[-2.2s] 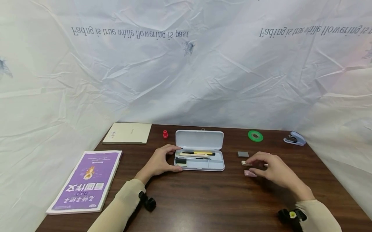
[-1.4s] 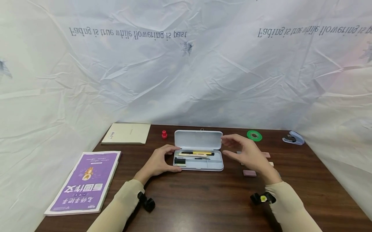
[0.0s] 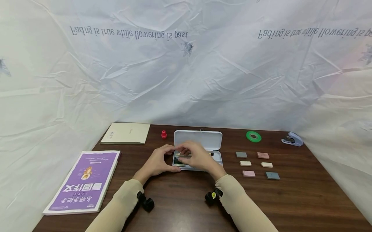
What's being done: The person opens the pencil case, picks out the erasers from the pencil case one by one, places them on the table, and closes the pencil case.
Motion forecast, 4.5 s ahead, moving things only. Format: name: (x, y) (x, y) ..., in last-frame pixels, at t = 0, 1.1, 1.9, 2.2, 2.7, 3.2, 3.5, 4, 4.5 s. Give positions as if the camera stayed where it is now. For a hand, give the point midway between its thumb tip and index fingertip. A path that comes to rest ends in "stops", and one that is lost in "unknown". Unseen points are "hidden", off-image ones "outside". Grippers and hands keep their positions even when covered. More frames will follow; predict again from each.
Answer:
black eraser: (179, 160) (180, 161) (195, 149) (209, 147) (235, 145) (259, 146) (270, 153) (278, 173) (278, 185)
right hand: (177, 156) (177, 161) (194, 149) (208, 148) (235, 146) (259, 147) (270, 155) (279, 175) (279, 186)

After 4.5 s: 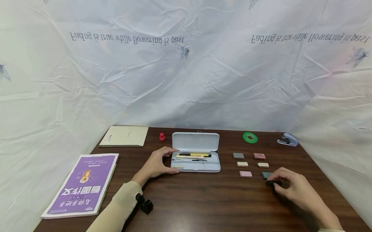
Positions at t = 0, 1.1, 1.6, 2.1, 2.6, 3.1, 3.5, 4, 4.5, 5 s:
right hand: (274, 185) (273, 183) (259, 170) (232, 157) (211, 147) (191, 142) (182, 150) (178, 164) (175, 168) (178, 169)

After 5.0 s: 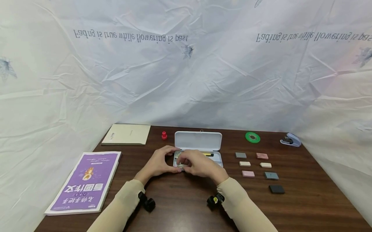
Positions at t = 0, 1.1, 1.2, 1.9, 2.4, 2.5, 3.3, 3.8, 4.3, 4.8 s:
pale yellow-green eraser: (181, 166) (205, 149) (208, 149) (245, 162) (254, 179) (254, 181) (254, 187) stops
right hand: (181, 168) (203, 151) (206, 151) (245, 165) (254, 182) (254, 184) (253, 190) (253, 185) (245, 157) (228, 145)

